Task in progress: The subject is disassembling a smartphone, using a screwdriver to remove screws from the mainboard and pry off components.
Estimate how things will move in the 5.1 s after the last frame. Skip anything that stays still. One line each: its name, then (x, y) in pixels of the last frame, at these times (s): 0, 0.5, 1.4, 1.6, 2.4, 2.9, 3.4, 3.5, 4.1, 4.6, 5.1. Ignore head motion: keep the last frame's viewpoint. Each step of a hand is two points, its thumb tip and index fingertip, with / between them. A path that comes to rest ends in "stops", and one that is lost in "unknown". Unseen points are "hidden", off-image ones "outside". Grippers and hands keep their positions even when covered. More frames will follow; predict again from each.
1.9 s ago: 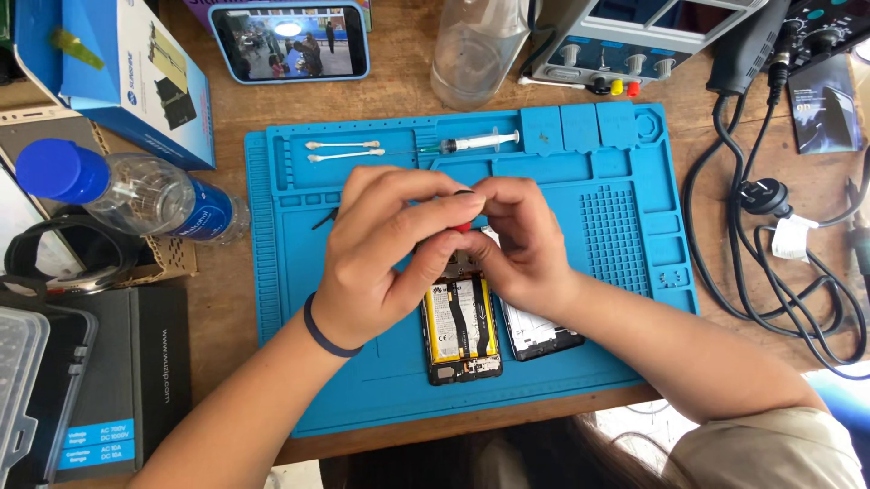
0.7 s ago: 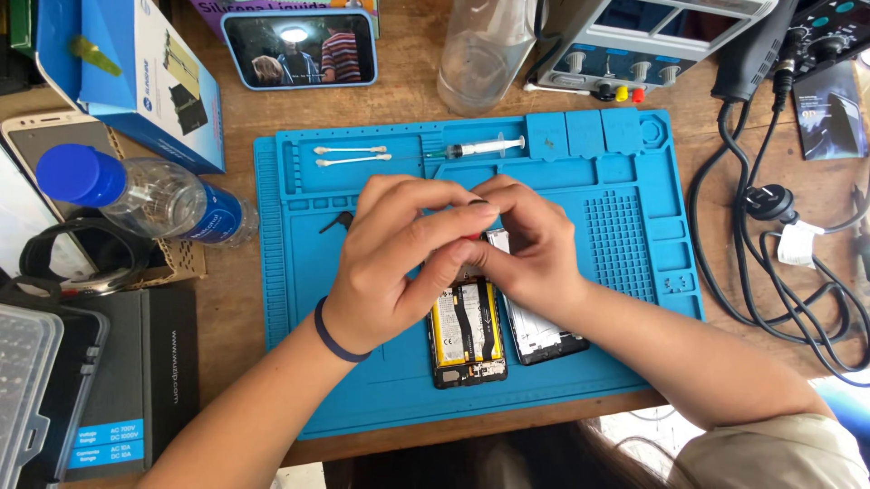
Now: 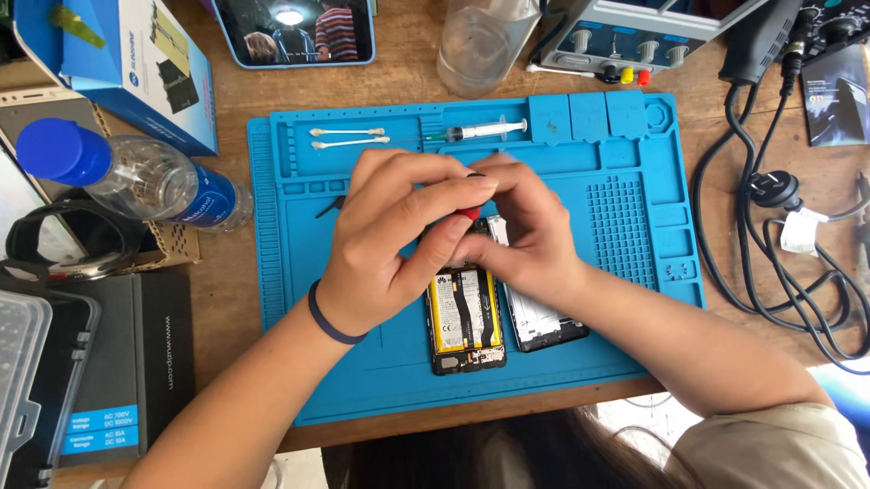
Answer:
right hand: (455, 248)/(472, 194) (456, 232)/(460, 205) (456, 230)/(497, 149) (472, 223)/(493, 178) (465, 225)/(488, 167) (468, 224)/(490, 160) (467, 224)/(480, 166) (460, 240)/(479, 164) (456, 228)/(478, 163) (460, 226)/(483, 174) (468, 219)/(479, 173)

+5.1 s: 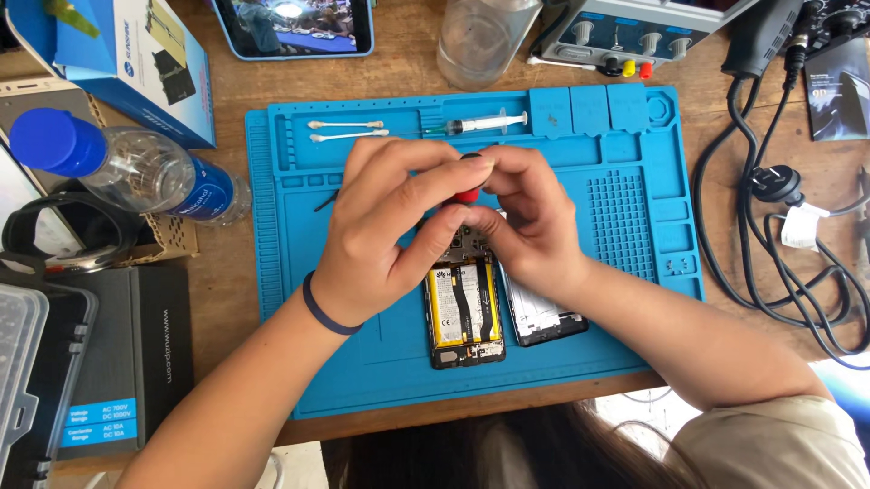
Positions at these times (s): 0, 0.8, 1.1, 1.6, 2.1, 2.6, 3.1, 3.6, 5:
red and black screwdriver: (466, 198) (466, 201) (466, 202) (460, 194) (466, 198) (485, 222) (481, 216) stops
left hand: (458, 205)/(480, 168) (459, 207)/(485, 169) (456, 202)/(484, 170) (454, 197)/(475, 164) (463, 206)/(482, 167) (479, 223)/(506, 196) (473, 218)/(501, 187) (472, 217)/(497, 182) (473, 213)/(495, 180)
right hand: (468, 214)/(480, 168) (465, 212)/(477, 159) (449, 231)/(474, 159) (444, 256)/(471, 159) (465, 209)/(480, 165) (462, 235)/(473, 163) (462, 222)/(479, 195) (465, 223)/(470, 198) (483, 215)/(459, 173)

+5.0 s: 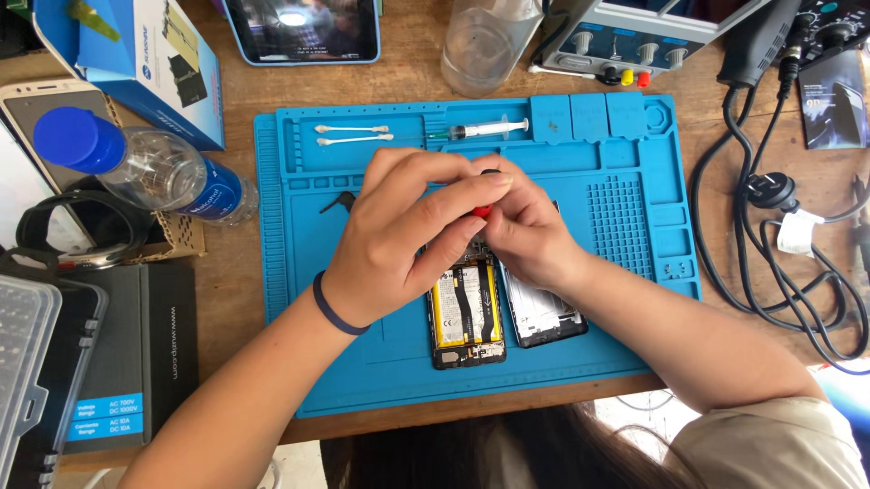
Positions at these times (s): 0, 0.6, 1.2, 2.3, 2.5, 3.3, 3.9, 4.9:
right hand: (486, 217)/(463, 177) (484, 207)/(466, 212) (465, 225)/(469, 202) (474, 214)/(448, 196) (460, 240)/(476, 196) (466, 226)/(482, 198) (473, 221)/(471, 183) (465, 218)/(491, 181)

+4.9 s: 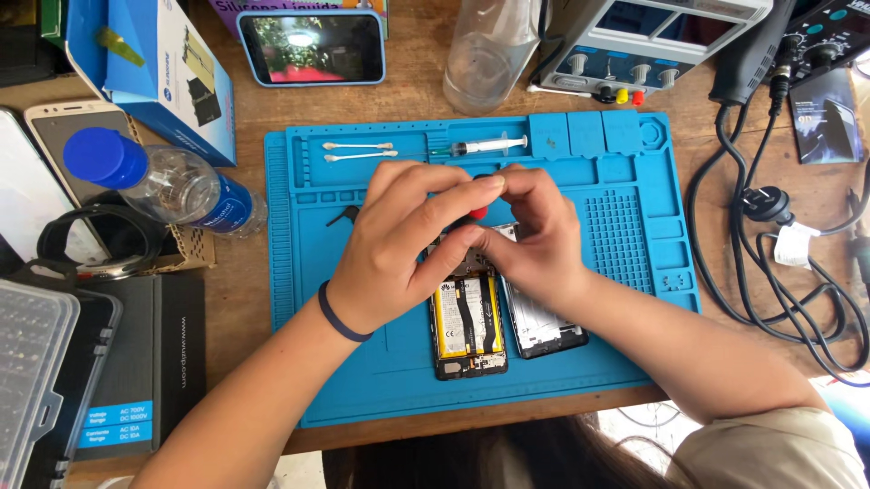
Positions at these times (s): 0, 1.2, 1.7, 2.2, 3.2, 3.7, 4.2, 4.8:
red and black screwdriver: (477, 215) (477, 223) (486, 231) (490, 236) (487, 231) (484, 226) (480, 211) (488, 195)
left hand: (474, 227)/(492, 186) (477, 226)/(497, 192) (479, 233)/(505, 203) (485, 243)/(505, 211) (485, 239)/(504, 206) (484, 235)/(502, 198) (481, 230)/(494, 181) (421, 220)/(422, 216)
right hand: (466, 230)/(491, 195) (483, 231)/(483, 189) (490, 223)/(463, 231) (474, 254)/(475, 210) (480, 230)/(470, 216) (481, 222)/(465, 218) (476, 227)/(485, 188) (450, 231)/(456, 213)

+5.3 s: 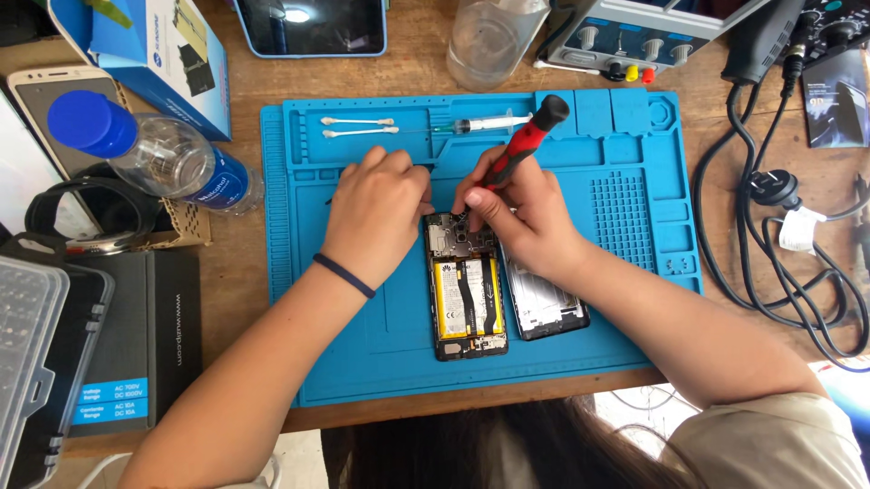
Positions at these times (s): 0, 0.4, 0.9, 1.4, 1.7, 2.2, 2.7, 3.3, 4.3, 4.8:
red and black screwdriver: (514, 152) (507, 157) (503, 161) (502, 161) (509, 159) (548, 132) (812, 167) (837, 232) (598, 162) (531, 160)
left hand: (416, 197)/(416, 199) (413, 194)/(416, 195) (410, 194)/(416, 194) (409, 195)/(415, 193) (410, 193)/(415, 194) (420, 193)/(417, 200) (424, 202)/(419, 200) (421, 202)/(415, 198) (421, 193)/(419, 200) (437, 197)/(428, 200)
right hand: (470, 193)/(475, 179) (465, 197)/(472, 186) (462, 202)/(466, 189) (461, 202)/(466, 189) (466, 198)/(469, 185) (498, 176)/(499, 163) (747, 182)/(751, 177) (786, 228)/(788, 232) (550, 193)/(535, 181) (503, 184)/(489, 174)

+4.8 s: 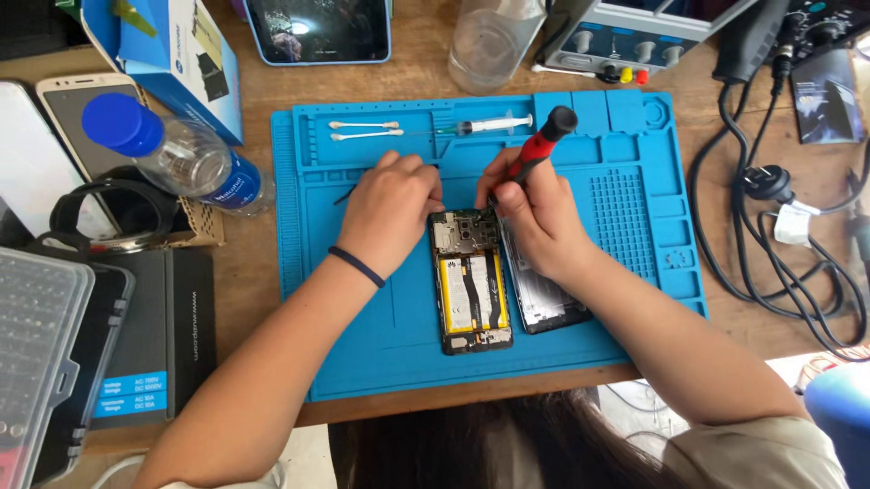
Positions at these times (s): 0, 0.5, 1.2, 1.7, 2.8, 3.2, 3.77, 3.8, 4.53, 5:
red and black screwdriver: (529, 159) (517, 167) (516, 165) (504, 171) (508, 161) (510, 157) (513, 158) (513, 157) (511, 157) (516, 167)
left hand: (439, 198)/(431, 201) (426, 194)/(429, 197) (428, 195)/(429, 197) (509, 177)/(522, 117) (550, 139)/(533, 137) (541, 127)/(533, 129) (552, 130)/(543, 127) (554, 131)/(546, 127) (552, 127)/(539, 122) (562, 144)/(554, 141)
right hand: (503, 182)/(489, 173) (496, 188)/(485, 185) (494, 189)/(484, 185) (486, 200)/(482, 195) (503, 189)/(506, 170) (499, 182)/(497, 168) (514, 169)/(509, 153) (518, 165)/(519, 149) (493, 187)/(517, 139) (502, 185)/(498, 175)

